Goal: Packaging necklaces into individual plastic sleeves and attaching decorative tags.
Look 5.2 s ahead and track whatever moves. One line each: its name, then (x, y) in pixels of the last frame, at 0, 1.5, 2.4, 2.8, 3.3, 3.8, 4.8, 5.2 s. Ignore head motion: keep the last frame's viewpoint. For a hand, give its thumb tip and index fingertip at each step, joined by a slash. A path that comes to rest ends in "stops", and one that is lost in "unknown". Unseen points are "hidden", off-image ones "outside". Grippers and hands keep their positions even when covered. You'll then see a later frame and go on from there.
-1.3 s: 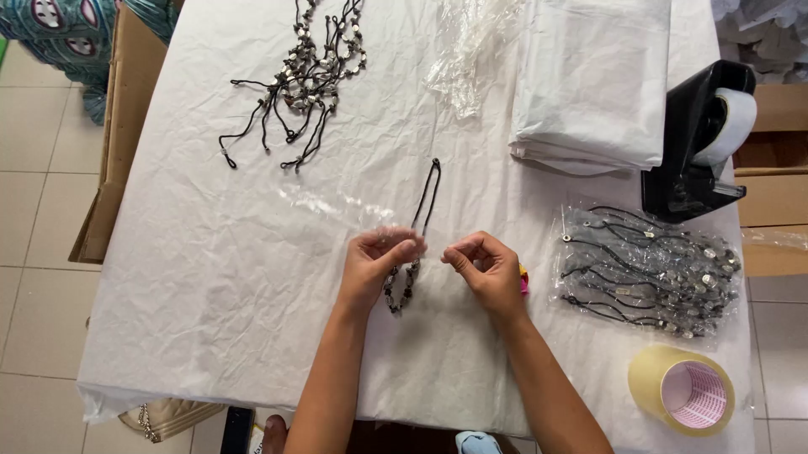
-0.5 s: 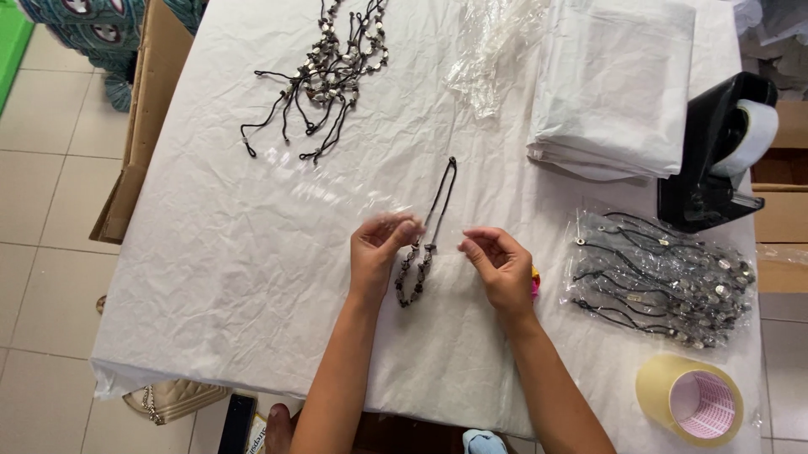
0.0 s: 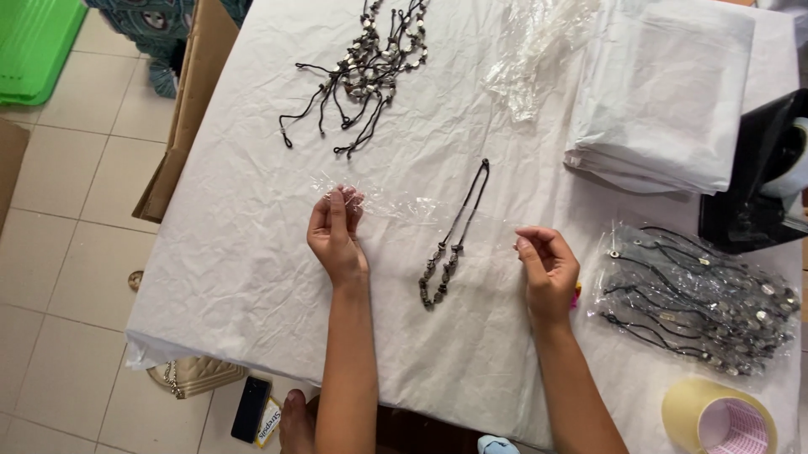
beaded necklace with black cord: (451, 243) (451, 243) (451, 243) (459, 263) (461, 274) (467, 272) (472, 263) (476, 256)
long clear plastic sleeve: (410, 209) (361, 170) (337, 141) (356, 134) (372, 156) (366, 165) (385, 180) (384, 178)
left hand: (336, 196)/(337, 192) (350, 198)/(329, 184) (362, 202)/(356, 206) (385, 204)/(387, 200) (419, 213)/(411, 195) (422, 213)/(412, 214) (452, 226)/(439, 227) (455, 222)/(445, 225)
right hand: (521, 237)/(520, 230) (530, 238)/(537, 217) (454, 275)/(439, 254) (442, 281)/(432, 269) (438, 276)/(441, 264) (447, 272)/(449, 265) (453, 260)/(461, 255) (462, 253)/(471, 252)

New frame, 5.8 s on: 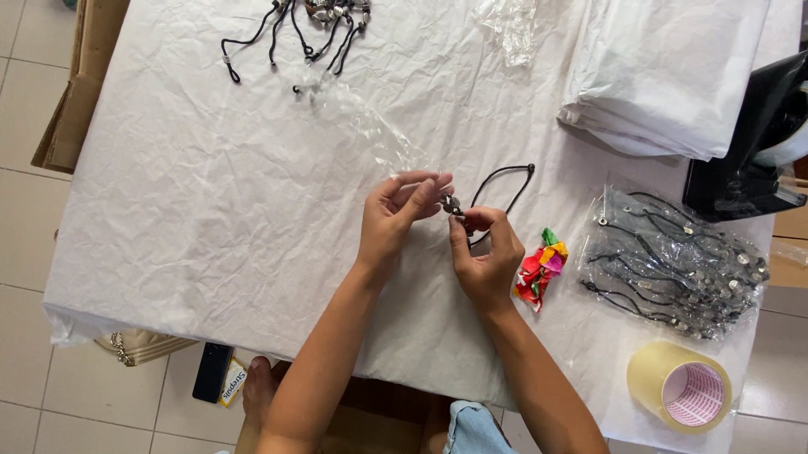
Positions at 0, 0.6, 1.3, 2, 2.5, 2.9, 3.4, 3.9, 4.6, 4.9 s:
long clear plastic sleeve: (372, 131) (372, 130) (377, 134) (386, 139) (388, 138) (395, 137) (386, 137) (388, 137) (391, 139) (346, 146)
left hand: (435, 181)/(438, 172) (451, 197)/(445, 174) (459, 205)/(451, 179) (465, 210)/(467, 184) (449, 189)/(464, 195) (461, 202)/(467, 190) (456, 202)/(455, 192) (463, 209)/(458, 185) (471, 229)/(458, 174) (367, 163)/(375, 140)
right hand: (451, 215)/(463, 216) (449, 214)/(460, 209) (467, 212)/(483, 200) (466, 215)/(476, 212) (474, 212)/(481, 211) (469, 214)/(480, 213) (460, 216)/(468, 215) (469, 215)/(473, 216) (469, 215)/(480, 211) (466, 216)/(480, 218)

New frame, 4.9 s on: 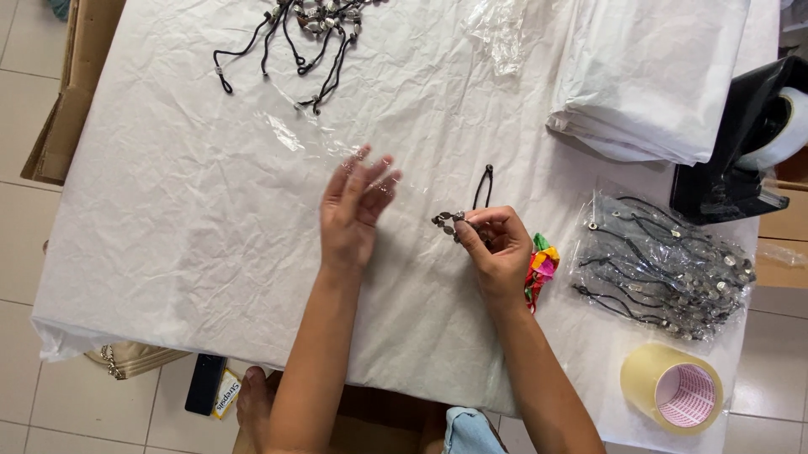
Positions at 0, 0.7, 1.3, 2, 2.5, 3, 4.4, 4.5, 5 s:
beaded necklace with black cord: (465, 219) (465, 214) (438, 244) (425, 249) (426, 241) (436, 240) (423, 237) stops
long clear plastic sleeve: (338, 154) (366, 127) (314, 195) (310, 204) (315, 213) (328, 213) (316, 221) stops
left hand: (359, 170)/(367, 147) (397, 210)/(390, 213) (387, 213)/(414, 204) (393, 229)/(413, 212) (419, 238)/(435, 217) (441, 246)/(452, 221) (404, 235)/(419, 211) (411, 237)/(422, 212) (406, 235)/(426, 212)
right hand: (458, 221)/(472, 223) (461, 218)/(475, 220) (431, 262)/(434, 239) (430, 260)/(425, 238) (431, 251)/(424, 239) (441, 244)/(448, 230) (442, 248)/(431, 242) (437, 249)/(429, 239) (440, 248)/(440, 233)

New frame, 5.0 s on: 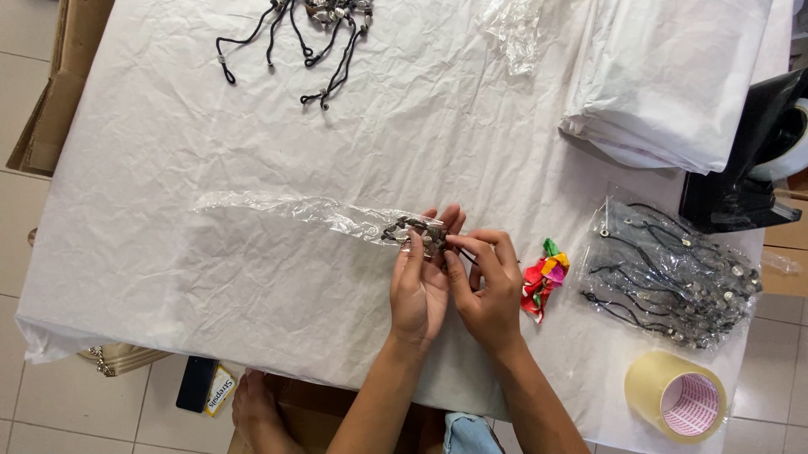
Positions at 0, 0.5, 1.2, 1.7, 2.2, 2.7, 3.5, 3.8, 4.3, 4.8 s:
beaded necklace with black cord: (433, 236) (430, 235) (422, 233) (432, 237) (431, 237) (456, 246) (484, 247) (462, 254) (457, 259) (454, 260)
long clear plastic sleeve: (323, 214) (329, 216) (337, 209) (337, 230) (340, 235) (406, 249) (404, 205) (393, 198) (394, 202) (392, 204)
left hand: (415, 236)/(435, 212) (420, 238)/(445, 213) (428, 240)/(454, 217) (440, 245)/(458, 219) (451, 248)/(465, 216) (481, 265)/(490, 228) (445, 220)/(462, 208) (437, 222)/(449, 218) (438, 229)/(449, 225) (440, 232)/(447, 222)
right hand: (451, 250)/(451, 235) (443, 251)/(449, 239) (443, 252)/(437, 244) (451, 250)/(460, 244) (456, 247)/(457, 237) (480, 252)/(483, 250) (505, 263)/(505, 267) (496, 290)/(487, 275) (482, 308)/(482, 283) (488, 305)/(483, 296)

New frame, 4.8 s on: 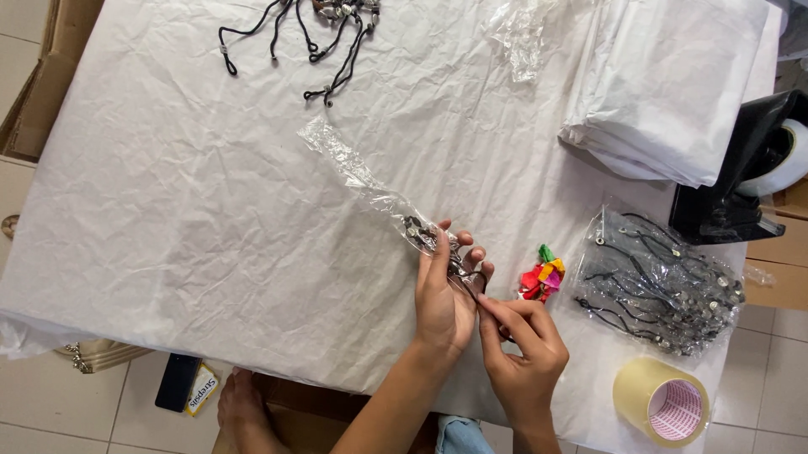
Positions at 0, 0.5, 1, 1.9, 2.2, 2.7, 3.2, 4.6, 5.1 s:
beaded necklace with black cord: (453, 262) (452, 264) (453, 262) (447, 242) (439, 235) (445, 235) (463, 240) (464, 253) (492, 263)
long clear plastic sleeve: (393, 204) (388, 203) (390, 201) (409, 188) (406, 187) (420, 190) (440, 199) (429, 223) (440, 248)
left hand: (440, 233)/(446, 224) (437, 233)/(442, 223) (440, 233)/(446, 222) (443, 237)/(458, 222) (442, 234)/(453, 217) (460, 245)/(453, 216) (486, 267)/(484, 243) (470, 252)/(470, 235) (461, 248)/(465, 223)
right hand: (486, 308)/(481, 298) (483, 312)/(478, 295) (490, 303)/(480, 289) (483, 329)/(468, 284) (469, 334)/(451, 280) (473, 329)/(462, 268) (484, 314)/(469, 256) (497, 299)/(499, 285) (560, 292)/(563, 280)

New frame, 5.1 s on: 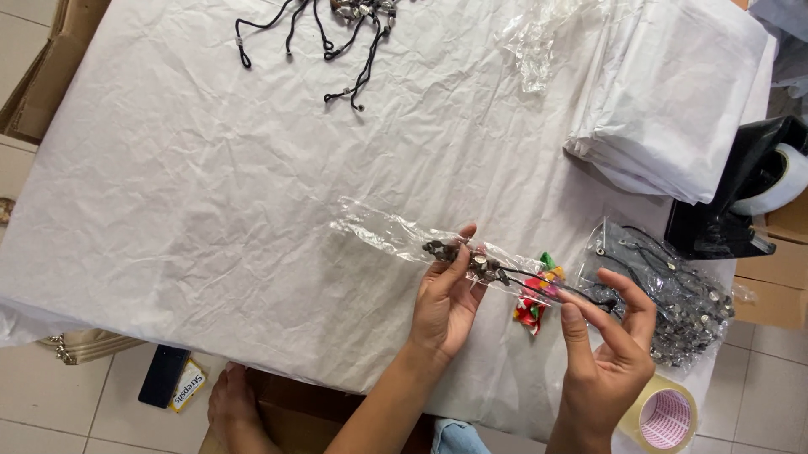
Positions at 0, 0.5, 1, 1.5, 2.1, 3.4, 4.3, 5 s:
beaded necklace with black cord: (499, 270) (545, 261) (586, 294) (561, 269) (525, 264) (504, 269) (489, 256) (446, 242)
long clear plastic sleeve: (448, 252) (499, 255) (560, 288) (574, 268) (564, 263) (563, 274) (510, 251) (475, 241)
left hand: (467, 253)/(472, 229) (435, 245)/(446, 235) (418, 248)/(441, 220) (404, 241)/(441, 215) (438, 245)/(452, 222) (414, 243)/(441, 217) (426, 255)/(416, 236) (379, 233)/(367, 216)
right hand: (567, 300)/(570, 289) (615, 284)/(623, 281) (740, 316)/(742, 309) (710, 281)/(715, 292) (713, 274)/(714, 277) unknown

